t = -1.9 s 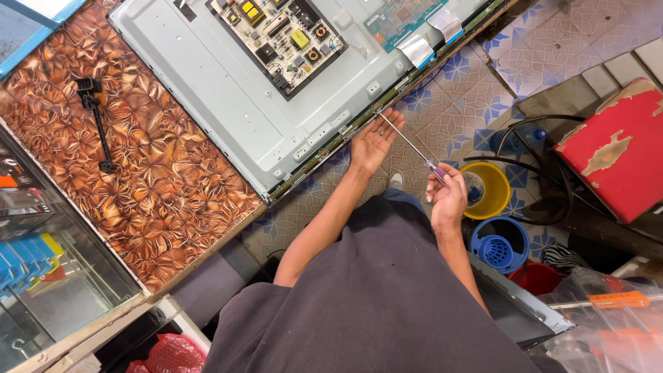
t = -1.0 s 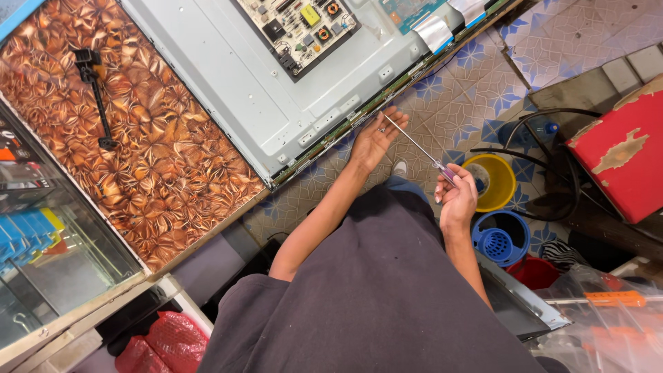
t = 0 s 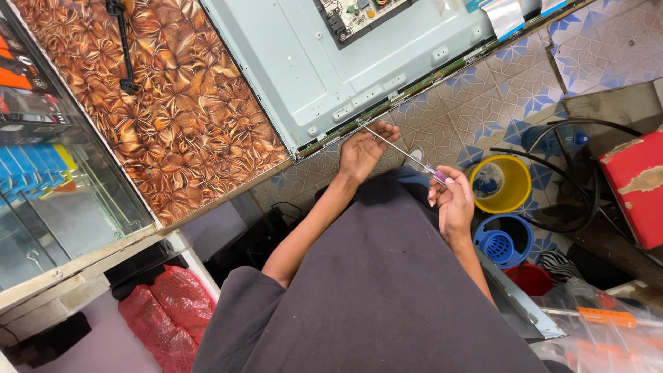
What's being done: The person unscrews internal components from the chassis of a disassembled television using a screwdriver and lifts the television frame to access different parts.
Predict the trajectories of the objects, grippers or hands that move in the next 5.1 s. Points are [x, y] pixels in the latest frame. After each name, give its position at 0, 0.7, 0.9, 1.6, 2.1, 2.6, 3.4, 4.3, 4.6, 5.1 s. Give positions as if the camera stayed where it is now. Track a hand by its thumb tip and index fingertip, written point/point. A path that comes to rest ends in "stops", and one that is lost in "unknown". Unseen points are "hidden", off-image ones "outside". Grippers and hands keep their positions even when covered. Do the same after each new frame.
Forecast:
purple-handled screwdriver: [415, 161] [401, 169] [404, 169] [409, 164] [405, 168] [402, 168] [401, 171] [408, 167] stops
left hand: [372, 138]/[387, 124] [368, 134]/[383, 127] [369, 132]/[386, 125] [377, 130]/[393, 118] [369, 128]/[387, 122] stops
right hand: [448, 186]/[441, 174] [422, 197]/[411, 191] [414, 200]/[419, 186] [422, 192]/[425, 182] [435, 177]/[423, 188] [430, 193]/[422, 188] [430, 201]/[424, 190] [443, 196]/[430, 186] [450, 198]/[428, 185] [428, 200]/[434, 188]

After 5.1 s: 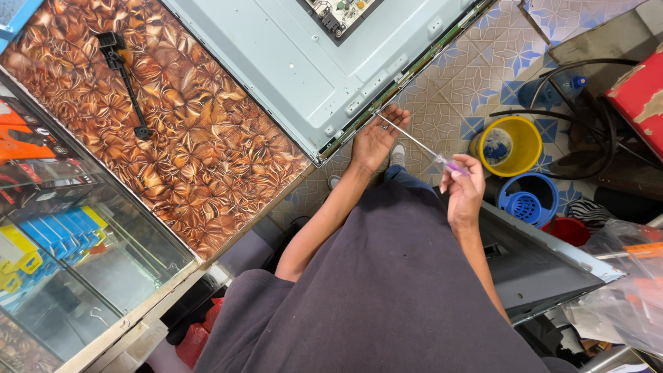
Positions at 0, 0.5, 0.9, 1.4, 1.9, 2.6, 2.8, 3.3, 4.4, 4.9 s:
purple-handled screwdriver: [428, 149] [429, 147] [430, 148] [427, 149] [431, 159] [379, 187] [378, 185] [368, 192] [365, 200] [364, 201]
left hand: [380, 117]/[398, 108] [381, 118]/[398, 107] [381, 117]/[398, 107] [380, 120]/[396, 110] [374, 123]/[394, 116] [335, 164]/[348, 155] [330, 168]/[344, 158] [327, 167]/[342, 161] [325, 168]/[338, 159] [331, 169]/[339, 163]
right hand: [456, 175]/[457, 161] [473, 166]/[455, 161] [472, 172]/[461, 163] [467, 175]/[457, 166] [471, 185]/[461, 176] [417, 204]/[402, 194] [415, 204]/[400, 194] [396, 218]/[384, 205] [383, 221]/[367, 217] [379, 219]/[371, 221]

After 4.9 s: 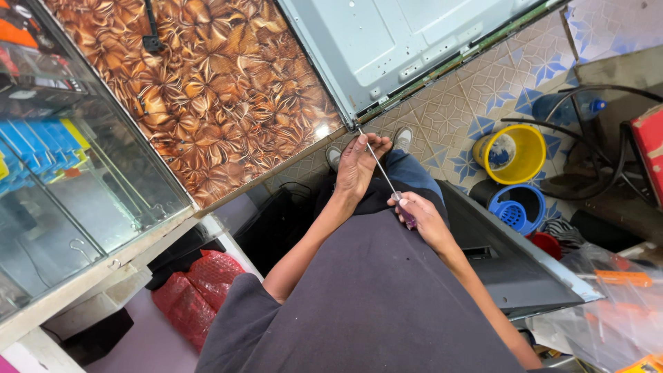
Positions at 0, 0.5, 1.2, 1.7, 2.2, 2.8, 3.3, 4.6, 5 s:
right hand: [403, 206]/[392, 206] [411, 200]/[390, 210] [402, 220]/[406, 206] [408, 210]/[396, 207] [404, 206]/[391, 207] [405, 208]/[397, 203] [406, 203]/[399, 203] [407, 209]/[408, 204] [409, 213]/[409, 208]

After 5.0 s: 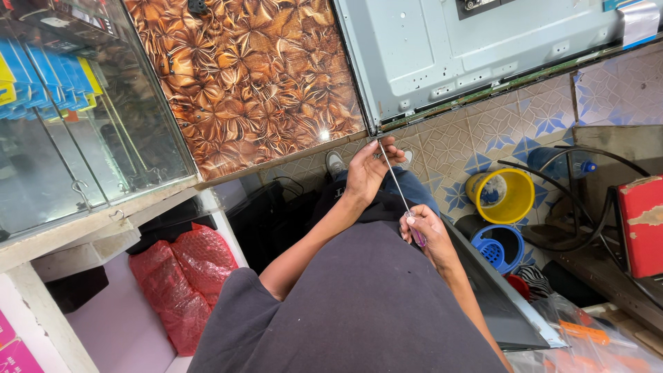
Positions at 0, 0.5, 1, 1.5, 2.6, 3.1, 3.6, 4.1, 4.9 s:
purple-handled screwdriver: [402, 198] [395, 204] [399, 201] [414, 187] [506, 131] [496, 116] [508, 118] [514, 149] [631, 157]
left hand: [376, 148]/[394, 144] [331, 150]/[345, 152] [264, 115]/[274, 109] [266, 106]/[270, 107] [273, 109]/[263, 97] [257, 97]/[264, 100] outside outside outside
right hand: [409, 225]/[410, 221] [410, 235]/[411, 228] [413, 230]/[416, 223] [428, 214]/[428, 208] [516, 161]/[511, 155] [506, 144]/[506, 137] [511, 153]/[511, 146] [508, 178]/[512, 167] [618, 186]/[619, 185]

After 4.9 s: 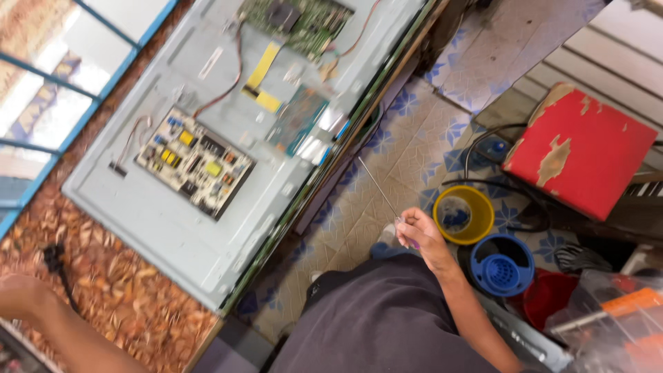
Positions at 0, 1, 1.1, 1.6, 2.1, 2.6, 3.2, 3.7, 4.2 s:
purple-handled screwdriver: [391, 206] [526, 9] outside outside outside outside outside outside outside
left hand: outside/[6, 284] [478, 9]/[486, 8] outside outside/[462, 3] outside/[449, 0] outside [439, 1]/[445, 5] stops
right hand: [400, 231]/[404, 227] [554, 30]/[553, 28] [560, 5]/[555, 1] outside outside outside outside outside outside

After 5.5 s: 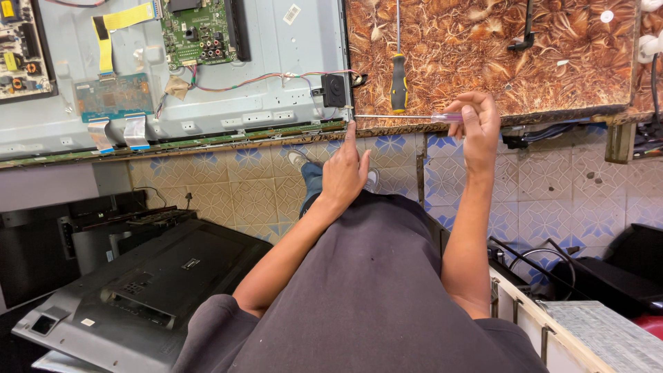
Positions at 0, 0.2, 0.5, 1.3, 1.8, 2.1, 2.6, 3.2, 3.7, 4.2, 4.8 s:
purple-handled screwdriver: [418, 117] [419, 114] [420, 111] [420, 116] [424, 111] [428, 110] [434, 94] [432, 81] [433, 84] [449, 92] [479, 77]
left hand: [368, 158]/[353, 126] [368, 153]/[354, 126] [365, 152]/[353, 129] [372, 166]/[360, 135] [354, 169]/[359, 164] [357, 161]/[362, 159] [379, 145]/[389, 143] [377, 139]/[389, 135] [376, 140]/[387, 135] [370, 132]/[388, 121] [381, 123]/[384, 107]
right hand: [466, 110]/[461, 104] [469, 103]/[455, 107] [462, 105]/[459, 96] [474, 108]/[463, 104] [455, 121]/[461, 105] [469, 108]/[465, 97] [475, 86]/[470, 87] [471, 67]/[466, 73] [475, 72]/[468, 77] [495, 76]/[487, 81] [533, 64]/[526, 65]

